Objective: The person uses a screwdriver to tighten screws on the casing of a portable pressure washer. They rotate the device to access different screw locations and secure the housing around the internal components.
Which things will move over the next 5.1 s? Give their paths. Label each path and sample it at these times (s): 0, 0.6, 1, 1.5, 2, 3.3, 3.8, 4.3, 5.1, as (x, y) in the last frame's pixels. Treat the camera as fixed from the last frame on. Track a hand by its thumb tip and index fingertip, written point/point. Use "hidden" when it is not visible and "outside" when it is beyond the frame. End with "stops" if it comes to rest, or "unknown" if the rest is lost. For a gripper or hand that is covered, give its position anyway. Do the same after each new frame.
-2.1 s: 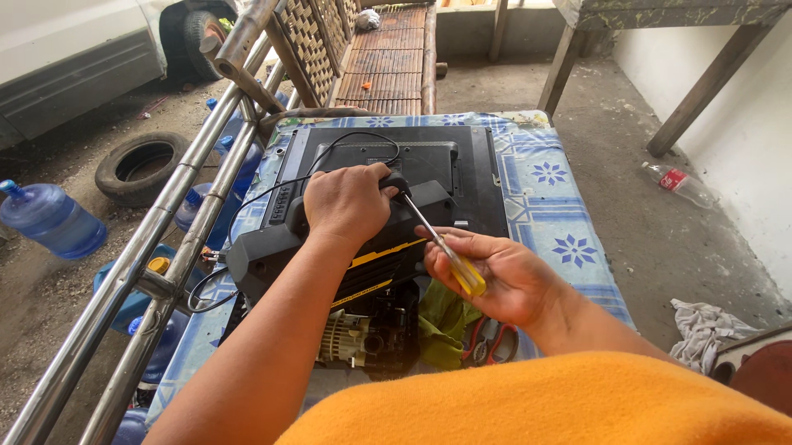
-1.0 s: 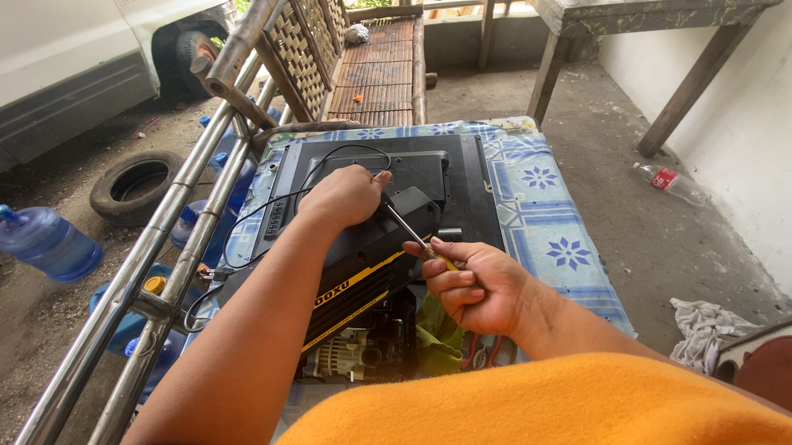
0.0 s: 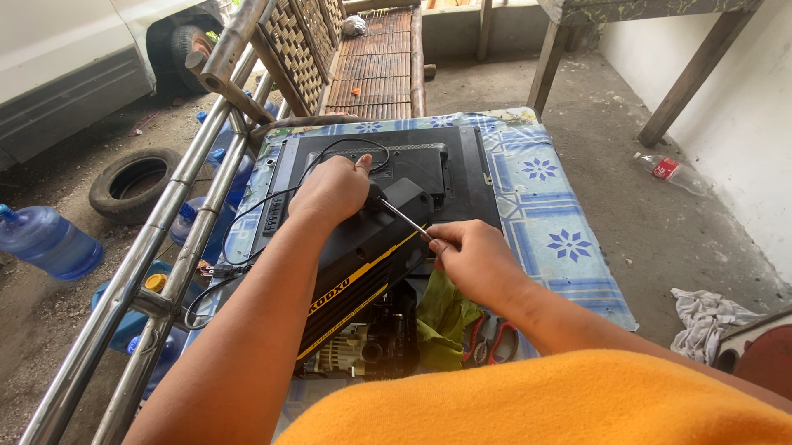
yellow-handled screwdriver: (421, 230) (428, 243) (428, 243) (438, 239) (418, 236) (487, 246) (475, 240) (463, 242) (482, 294)
black and yellow pressure washer cover: (346, 260) (344, 261) (344, 260) (345, 264) (348, 264) (338, 269) (336, 265) (336, 273) (424, 276)
left hand: (368, 156)/(355, 191) (368, 158)/(354, 184) (369, 161)/(355, 188) (366, 160)/(353, 187) (372, 164)/(359, 187) (381, 200)/(361, 208) (375, 195)/(359, 204) (379, 200)/(362, 207) (429, 275)/(410, 266)
right hand: (433, 243)/(424, 237) (429, 228)/(411, 241) (428, 230)/(410, 243) (441, 222)/(419, 224) (423, 257)/(408, 235) (492, 248)/(475, 237) (479, 243)/(461, 232) (467, 250)/(449, 232) (475, 309)/(467, 310)

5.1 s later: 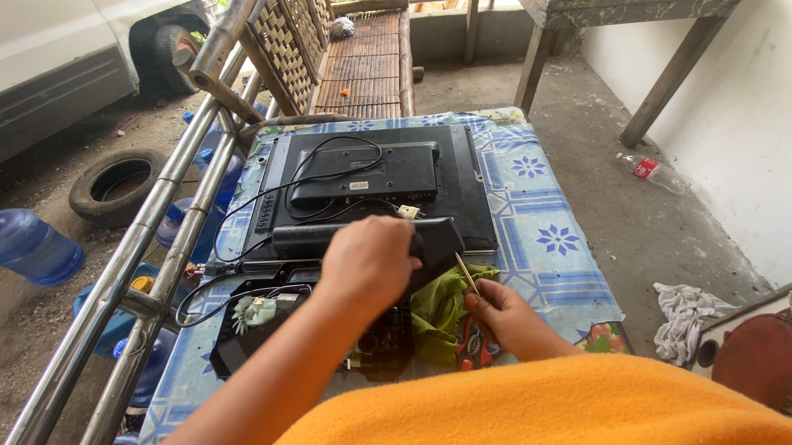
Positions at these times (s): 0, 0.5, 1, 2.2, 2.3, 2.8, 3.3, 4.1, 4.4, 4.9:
yellow-handled screwdriver: (471, 283) (473, 289) (443, 232) (337, 239) (334, 239) (361, 263) (372, 274) (362, 271) (350, 263) (378, 268)
black and yellow pressure washer cover: (415, 262) (337, 311) (314, 268) (291, 262) (291, 265) (302, 271) (295, 271) stops
left hand: (419, 261)/(401, 253) (432, 296)/(418, 275) (287, 249)/(261, 254) (245, 215)/(247, 235) (247, 215)/(249, 235) (280, 250)/(278, 222) (282, 256)/(302, 231) stops
right hand: (465, 297)/(457, 299) (465, 300)/(456, 307) (435, 230)/(423, 220) (335, 247)/(335, 232) (338, 247)/(336, 236) (357, 268)/(353, 260) (378, 272)/(366, 271) (358, 283)/(355, 258) (356, 272)/(350, 263) (386, 259)/(376, 281)

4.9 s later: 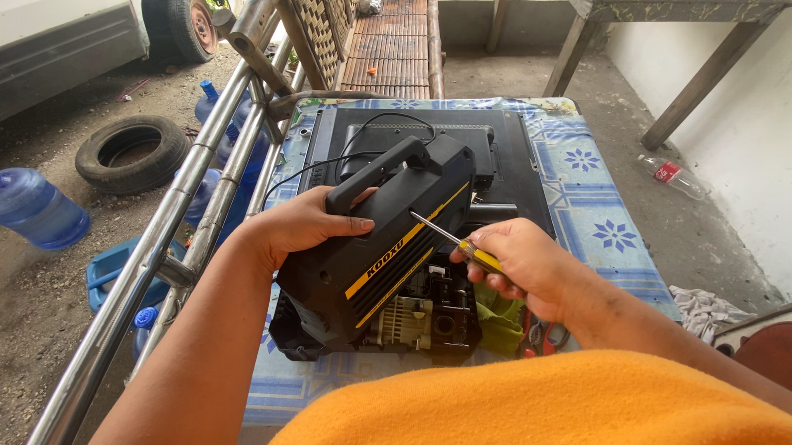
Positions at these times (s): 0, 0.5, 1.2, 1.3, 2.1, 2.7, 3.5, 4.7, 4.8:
yellow-handled screwdriver: (464, 246) (459, 237) (457, 232) (461, 232) (460, 216) (457, 215) (455, 230) stops
left hand: (372, 226)/(380, 200) (371, 225)/(379, 201) (369, 224)/(376, 199) (369, 224)/(375, 198) (362, 218)/(370, 194) stops
right hand: (475, 237)/(460, 259) (456, 245)/(464, 230) (458, 245)/(472, 246) (461, 221)/(469, 236) (487, 214)/(490, 211) (484, 220)/(493, 188) (471, 215)/(462, 212) (474, 217)/(481, 189) (465, 222)/(480, 175)

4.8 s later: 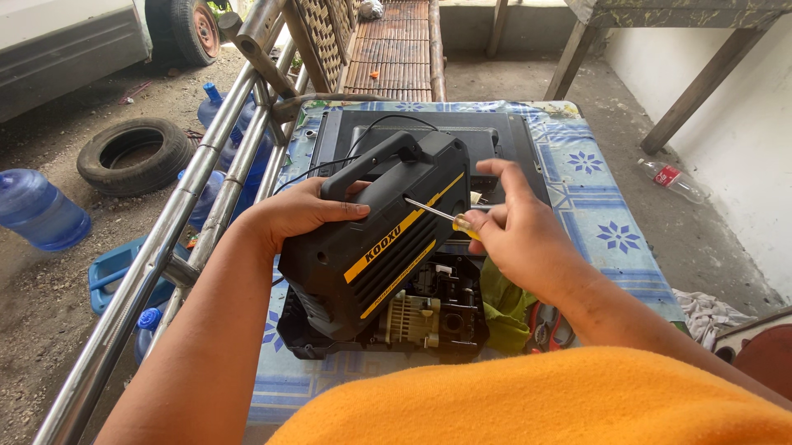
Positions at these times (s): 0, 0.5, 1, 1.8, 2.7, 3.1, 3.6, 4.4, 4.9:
yellow-handled screwdriver: (459, 222) (455, 219) (468, 217) (389, 216) (380, 216) (388, 218) (395, 222) (418, 253) (427, 272)
black and yellow pressure washer cover: (376, 234) (374, 232) (380, 238) (367, 235) (365, 235) (373, 235) (380, 235) (384, 204) (399, 219)
left hand: (364, 212)/(375, 191) (360, 206)/(364, 196) (280, 210)/(301, 221) (278, 190)/(294, 206) (300, 179)/(311, 203) (314, 171)/(322, 199) (316, 170)/(319, 200) (307, 216)/(315, 245) (324, 233)/(325, 257)
right hand: (469, 217)/(484, 172) (455, 243)/(474, 152) (468, 229)/(474, 201) (397, 216)/(404, 212) (375, 220)/(394, 217) (390, 232)/(406, 216) (409, 204)/(410, 197) (434, 245)/(429, 263) (432, 253)/(434, 291)

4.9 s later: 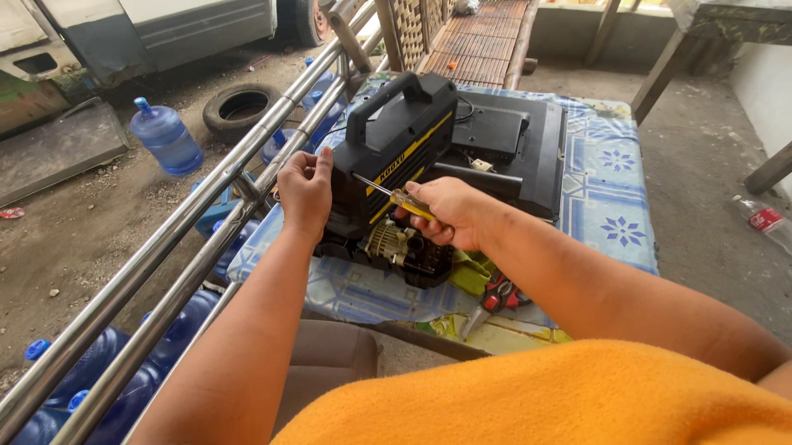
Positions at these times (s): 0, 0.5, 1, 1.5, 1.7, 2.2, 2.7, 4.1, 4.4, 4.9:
yellow-handled screwdriver: (398, 198) (389, 200) (378, 191) (379, 182) (360, 172) (373, 180) (384, 177) (399, 182) (397, 179) (391, 176)
black and yellow pressure washer cover: (390, 155) (389, 152) (378, 153) (370, 143) (368, 139) (359, 133) (356, 128) stops
left hand: (326, 150)/(325, 171) (326, 145)/(326, 167) (326, 145)/(326, 165) (375, 184)/(316, 152) (368, 179)/(310, 147) (351, 171)/(356, 165) (349, 167)/(351, 160) (360, 171)/(358, 163) stops
right hand: (405, 183)/(402, 215) (397, 184)/(386, 212) (386, 191)/(394, 192) (388, 175)/(392, 168) (359, 175)/(363, 153) (398, 140)/(407, 130) (415, 179)/(420, 211) (428, 169)/(418, 192) (431, 179)/(429, 177) (398, 151)/(398, 173)

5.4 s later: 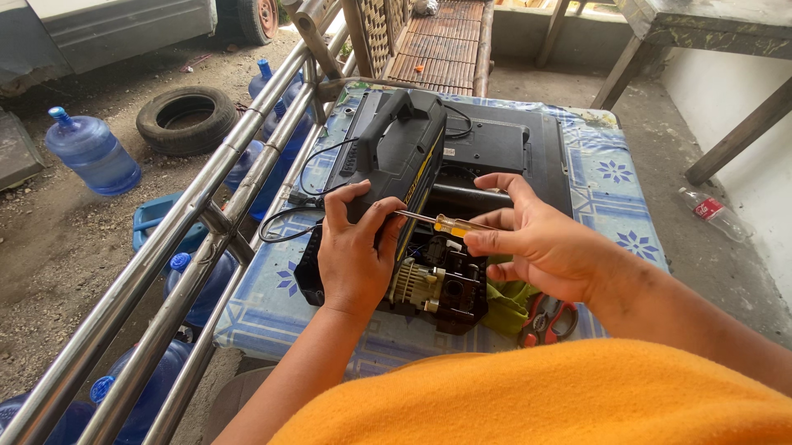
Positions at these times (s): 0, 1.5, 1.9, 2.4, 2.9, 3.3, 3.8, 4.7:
yellow-handled screwdriver: (445, 225) (496, 212) (560, 218) (540, 259) (519, 253) (508, 264) (521, 257) (513, 238)
black and yellow pressure washer cover: (396, 167) (364, 192) (354, 239) (401, 272) (401, 246) (395, 252) (406, 268) (403, 260)
pressure washer base with motor and pump: (406, 287) (406, 287) (406, 287) (406, 287) (406, 287) (406, 287) (411, 315) (393, 323)
left hand: (403, 218)/(400, 210) (301, 198)/(282, 173) (244, 212)/(251, 192) (312, 213)/(318, 228) (345, 202)/(329, 192) (290, 216)/(293, 247) (296, 262)/(325, 290) (313, 256)/(311, 262)
right hand: (486, 234)/(488, 197) (527, 221)/(503, 225) (537, 233)/(540, 233) (509, 280)/(505, 279) (481, 269)/(493, 273) (476, 272)/(483, 279) (493, 264)/(494, 271) (483, 252)/(492, 260)

